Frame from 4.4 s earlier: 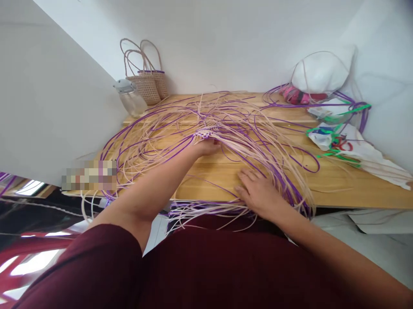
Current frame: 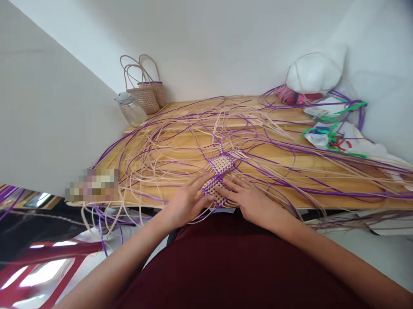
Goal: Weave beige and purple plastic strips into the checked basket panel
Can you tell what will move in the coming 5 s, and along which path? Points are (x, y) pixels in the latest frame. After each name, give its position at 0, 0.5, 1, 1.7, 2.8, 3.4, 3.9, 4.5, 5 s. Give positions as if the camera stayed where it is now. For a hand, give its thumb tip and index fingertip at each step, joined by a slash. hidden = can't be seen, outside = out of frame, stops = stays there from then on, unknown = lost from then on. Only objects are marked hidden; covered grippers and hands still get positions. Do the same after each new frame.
beige and purple woven panel with long loose strips: (219, 177) (224, 172) (217, 168) (215, 168) (218, 168) (218, 169) (218, 169) (227, 171) (220, 179)
left hand: (213, 198)/(218, 177) (237, 178)/(230, 154) (231, 174)/(216, 146) (226, 186)/(224, 155) (228, 183)/(219, 152) (229, 183)/(220, 153) (229, 183)/(220, 153) (240, 181)/(224, 154) (189, 163)/(190, 154)
right hand: (245, 200)/(217, 189) (245, 169)/(238, 168) (228, 159)/(222, 156) (235, 178)/(245, 179) unknown

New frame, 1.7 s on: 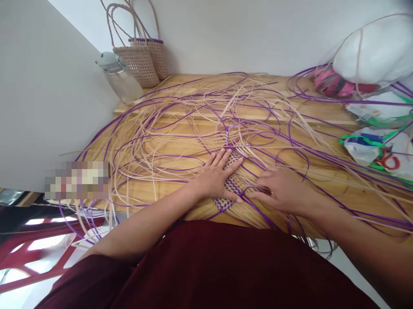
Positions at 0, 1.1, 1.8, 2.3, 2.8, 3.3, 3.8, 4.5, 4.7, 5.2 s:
beige and purple woven panel with long loose strips: (228, 174) (232, 176) (232, 177) (231, 177) (242, 180) (234, 192) (230, 192) (232, 188) (234, 188) (233, 183)
left hand: (241, 201)/(241, 159) (244, 199)/(235, 155) (245, 197)/(235, 156) (244, 197)/(235, 156) (258, 197)/(241, 157) (197, 165)/(197, 152) (131, 132)/(129, 122) unknown

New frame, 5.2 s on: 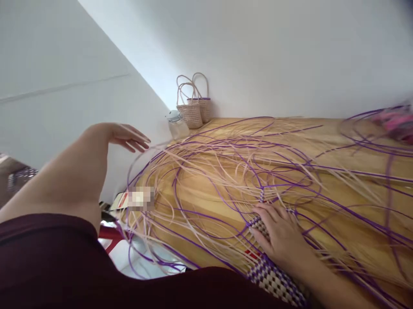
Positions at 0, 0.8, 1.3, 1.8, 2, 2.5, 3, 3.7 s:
beige and purple woven panel with long loose strips: (271, 245) (277, 247) (275, 250) (270, 246) (272, 247) (271, 247) (272, 253) (270, 254)
left hand: (152, 138)/(150, 142) (182, 232)/(182, 238) (174, 289)/(178, 293) (106, 227)/(121, 232) (135, 231)/(139, 240) (192, 264)/(202, 257) (213, 240)/(219, 241) (115, 99)/(111, 99)
right hand: (257, 227)/(254, 210) (254, 228)/(251, 211) (219, 247)/(225, 229) (219, 251)/(222, 249) (219, 251)/(223, 252) (220, 261)/(225, 249) (224, 253)/(220, 250) (230, 209)/(226, 203)

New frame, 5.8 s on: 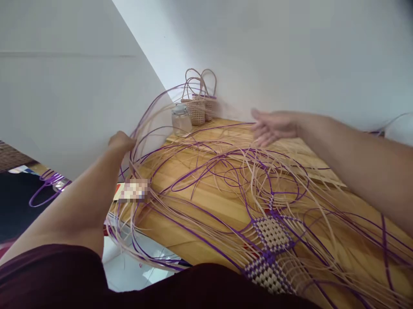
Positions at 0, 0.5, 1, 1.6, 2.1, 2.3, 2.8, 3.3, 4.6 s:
beige and purple woven panel with long loose strips: (270, 252) (274, 254) (269, 257) (271, 264) (275, 261) (276, 261) (277, 262) (275, 263) (281, 262)
left hand: (143, 138)/(133, 139) (219, 193)/(220, 192) (253, 304)/(263, 264) (242, 236)/(245, 230) (260, 224)/(260, 223) (275, 224)/(293, 219) (218, 152)/(214, 149) (284, 248)/(291, 243) (286, 214)/(282, 207)
right hand: (252, 108)/(254, 129) (339, 245)/(333, 254) (291, 291)/(286, 260) (277, 248)/(273, 229) (276, 247)/(270, 232) (274, 247)/(268, 229) (281, 244)/(273, 230) (270, 192)/(274, 200) (280, 200)/(275, 203)

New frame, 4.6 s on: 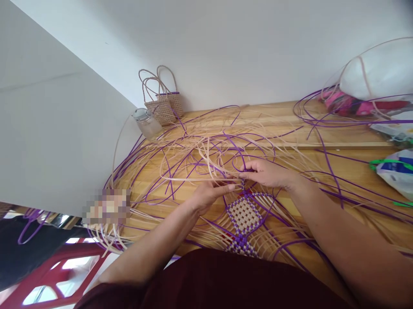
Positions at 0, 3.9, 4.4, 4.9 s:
beige and purple woven panel with long loose strips: (243, 230) (222, 223) (226, 232) (246, 233)
left hand: (237, 188)/(238, 181) (253, 164)/(242, 172) (166, 139)/(160, 151) (119, 148)/(111, 146)

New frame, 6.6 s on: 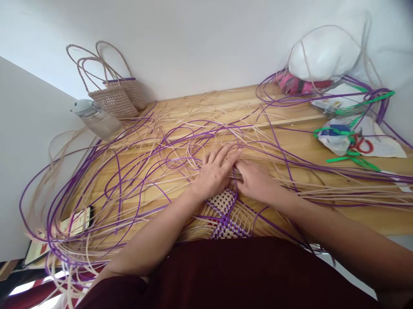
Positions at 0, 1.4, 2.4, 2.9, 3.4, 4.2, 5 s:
left hand: (228, 173)/(239, 152) (228, 169)/(230, 161) (239, 178)/(236, 160) (208, 164)/(206, 145) unknown

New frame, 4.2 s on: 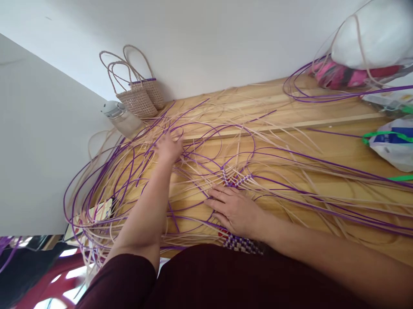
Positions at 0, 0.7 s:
left hand: (184, 141)/(175, 134) (221, 194)/(225, 175)
right hand: (214, 213)/(205, 203) (241, 251)/(227, 233)

